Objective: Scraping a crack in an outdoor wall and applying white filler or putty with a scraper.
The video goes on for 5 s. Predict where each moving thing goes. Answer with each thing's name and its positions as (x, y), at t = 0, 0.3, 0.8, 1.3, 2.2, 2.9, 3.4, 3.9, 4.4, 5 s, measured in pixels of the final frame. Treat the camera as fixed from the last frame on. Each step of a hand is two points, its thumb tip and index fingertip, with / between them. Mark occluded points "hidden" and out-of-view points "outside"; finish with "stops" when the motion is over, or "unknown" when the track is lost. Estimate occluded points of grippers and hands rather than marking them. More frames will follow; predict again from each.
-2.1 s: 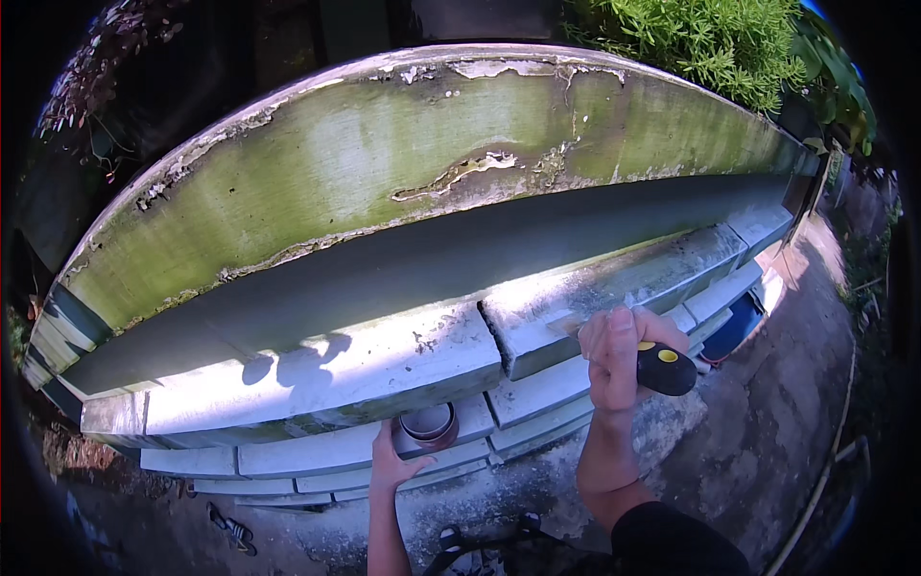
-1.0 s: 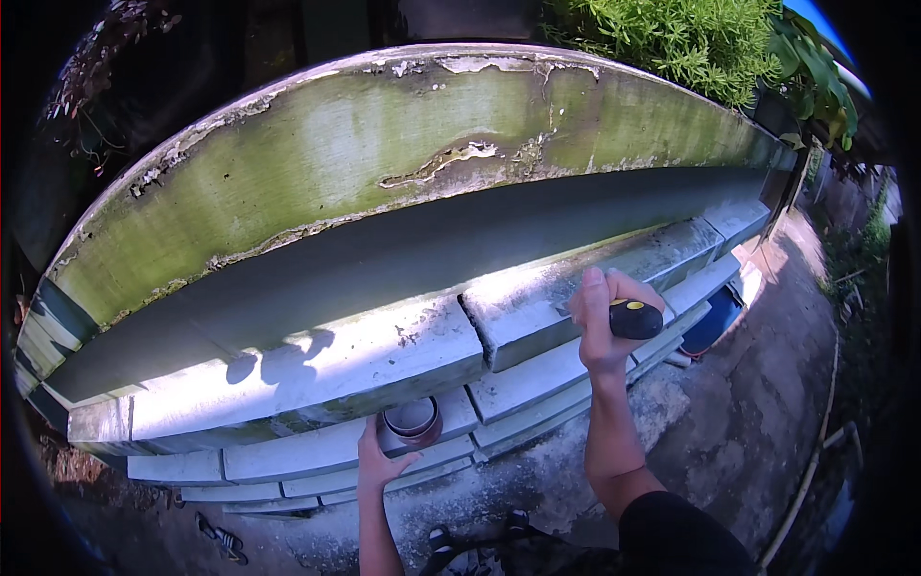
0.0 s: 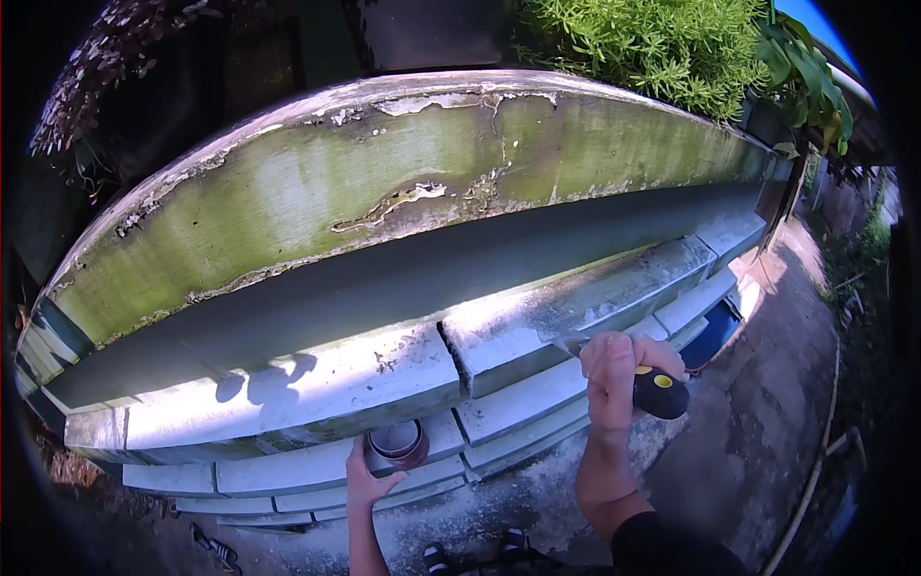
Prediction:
scraper with black and yellow handle: (630, 374) (606, 360) (606, 341) (626, 343) (603, 351) (582, 333) (603, 310) (581, 326) (664, 426) (678, 500)
right hand: (592, 328)/(600, 372) (582, 323)/(594, 367) (589, 311)/(596, 343) (602, 304)/(610, 354) (573, 309)/(578, 350) (558, 291)/(567, 336) (570, 265)/(580, 318) (560, 286)/(567, 332) (684, 423)/(662, 439) (682, 477)/(669, 488)

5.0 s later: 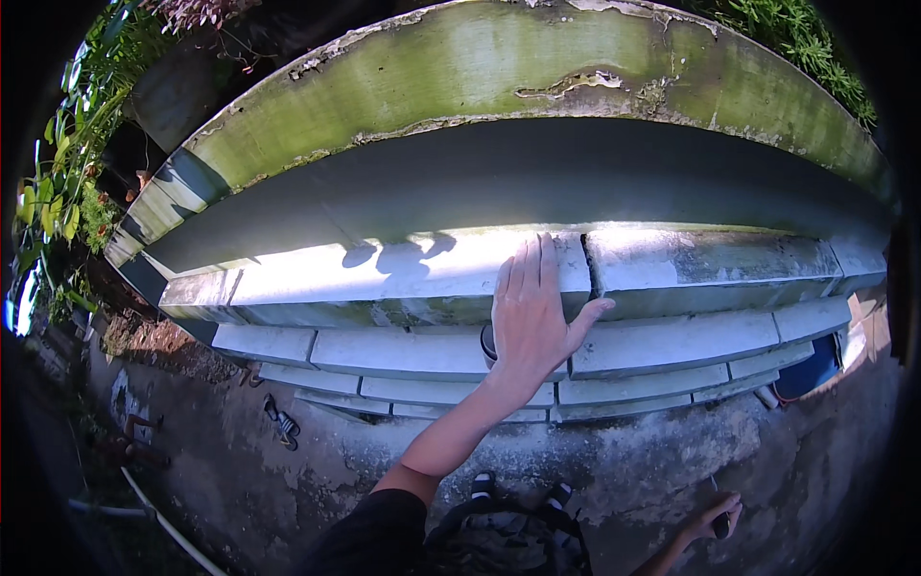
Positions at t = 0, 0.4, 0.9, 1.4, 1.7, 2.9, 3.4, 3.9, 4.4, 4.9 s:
scraper with black and yellow handle: (719, 518) (735, 512) (730, 506) (707, 470) (701, 469) (708, 482) hidden hidden hidden hidden
left hand: (601, 298)/(540, 238) (685, 299)/(619, 227) (522, 318)/(491, 260) (305, 299)/(290, 279) (275, 305)/(250, 281) (196, 304)/(197, 290) (218, 306)/(210, 284) (210, 294)/(214, 274) (211, 388)/(212, 404) (160, 340)/(160, 339)
right hand: (734, 496)/(719, 501) (746, 484)/(729, 494) (737, 479)/(723, 485) (708, 440)/(695, 451) (701, 440)/(688, 452) (709, 454)/(712, 461) (700, 450)/(704, 460) (687, 434)/(685, 446) unknown

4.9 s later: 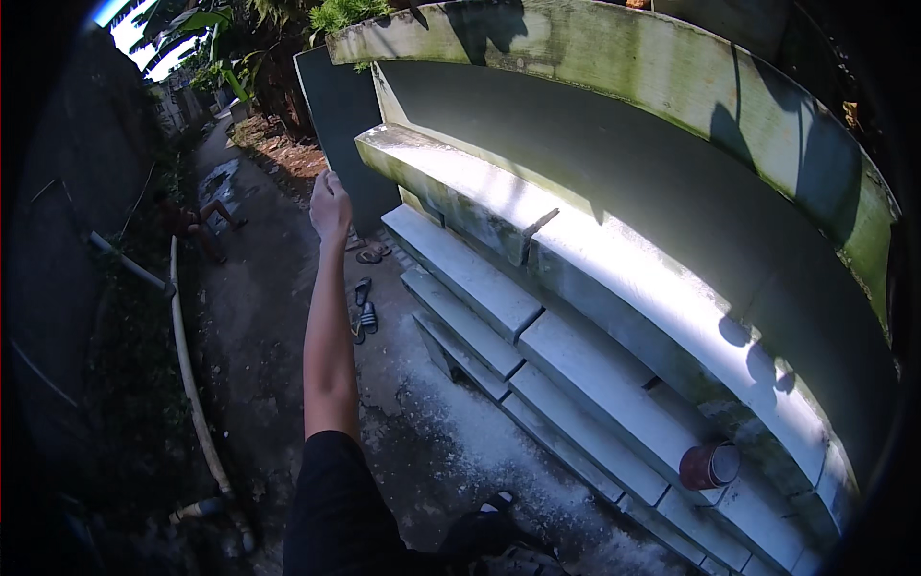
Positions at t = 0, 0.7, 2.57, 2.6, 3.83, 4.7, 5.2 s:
left hand: (339, 177)/(335, 174) (344, 188)/(332, 207) (600, 405)/(609, 379) (599, 406)/(608, 380) (618, 414)/(630, 391) (615, 405)/(620, 383) (614, 398)/(616, 373)
right hand: (760, 575)/outside outside unknown

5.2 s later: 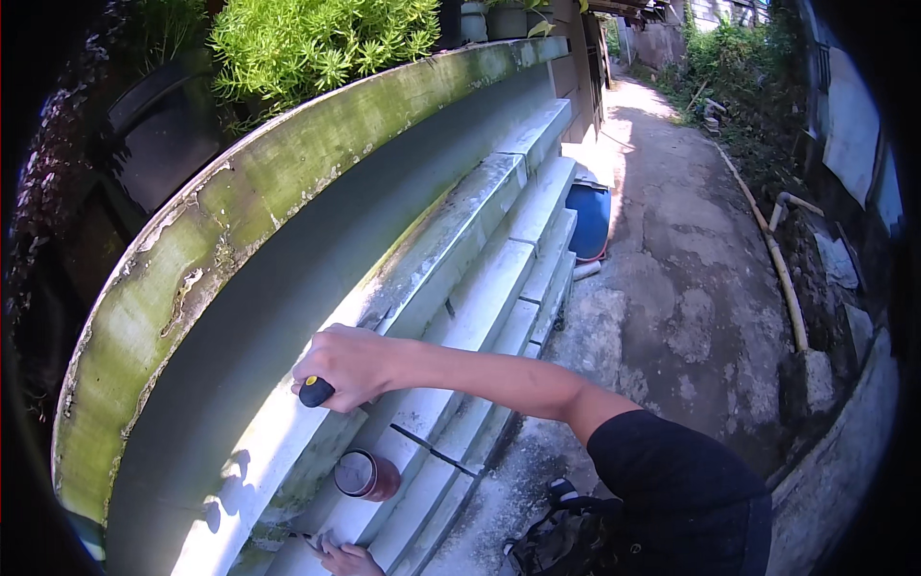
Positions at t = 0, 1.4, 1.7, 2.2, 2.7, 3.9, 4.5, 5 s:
scraper with black and yellow handle: (325, 380) (291, 394) (280, 379) (306, 369) (305, 343) (335, 314) (313, 342) (329, 337)
left hand: (338, 543)/(319, 538) (340, 546)/(330, 537) (339, 547)/(329, 540) (337, 545)/(331, 541) (340, 546)/(330, 538) (349, 544)/(339, 533) (345, 543)/(337, 533) (339, 547)/(330, 539)
right hand: (296, 423)/(318, 409) (269, 417)/(286, 414) (260, 411)/(281, 403) (274, 402)/(290, 395) (267, 366)/(314, 361) (288, 329)/(334, 331) (290, 363)/(314, 357) (301, 372)/(296, 365)

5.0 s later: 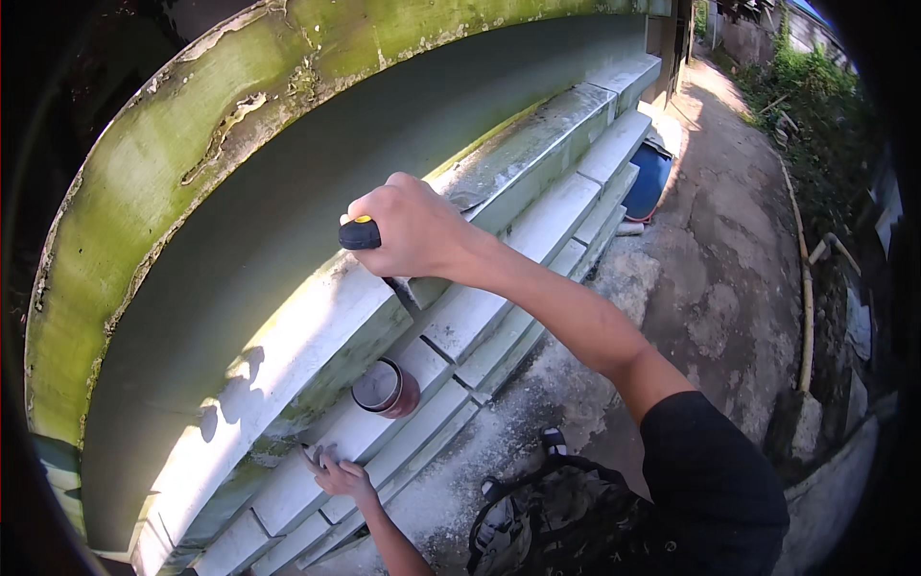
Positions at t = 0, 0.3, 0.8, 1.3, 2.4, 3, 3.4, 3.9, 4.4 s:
scraper with black and yellow handle: (400, 222) (424, 264) (520, 411) (610, 353) (573, 327) (451, 278) (440, 270) (392, 297) (392, 266)
left hand: (335, 458)/(327, 448) (360, 462)/(338, 455) (494, 423)/(448, 397) (551, 369)/(547, 333) (348, 332)/(333, 311) (347, 325)/(326, 302) (343, 324)/(324, 301) (350, 321)/(327, 303) (345, 316)/(328, 296)
right hand: (357, 257)/(352, 248) (390, 315)/(385, 303) (498, 457)/(509, 442) (601, 397)/(598, 357) (542, 418)/(558, 368) (402, 328)/(434, 316) (393, 325)/(424, 285) (380, 325)/(385, 301) (392, 288)/(407, 273)

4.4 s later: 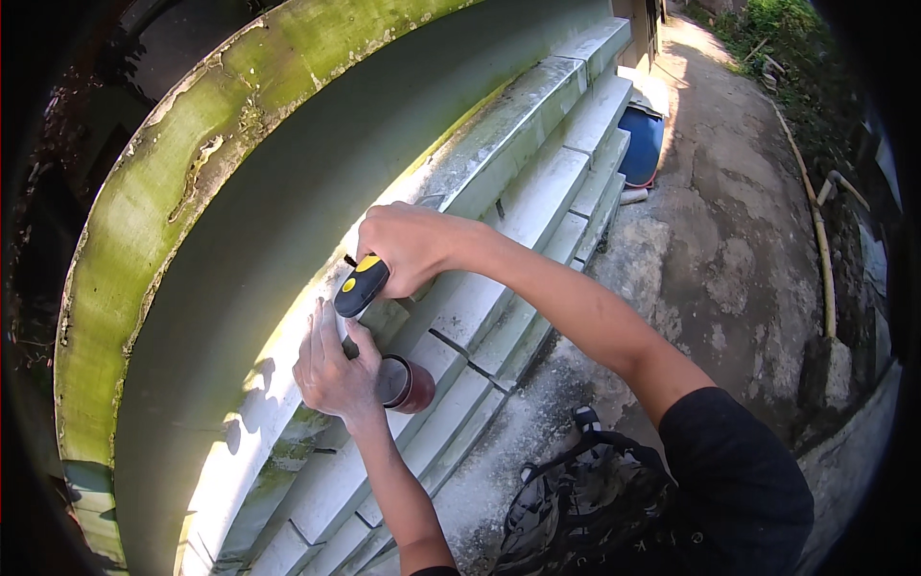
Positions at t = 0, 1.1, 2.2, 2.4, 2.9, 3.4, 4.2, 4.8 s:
scraper with black and yellow handle: (377, 268) (392, 267) (390, 242) (404, 227) (421, 203) (437, 213) (435, 191) (449, 159)
right hand: (380, 288)/(392, 272) (379, 296)/(394, 277) (383, 266)/(403, 250) (394, 254)/(414, 237) (405, 235)/(428, 223) (416, 234)/(435, 220) (423, 205)/(446, 197) (434, 188)/(456, 178)

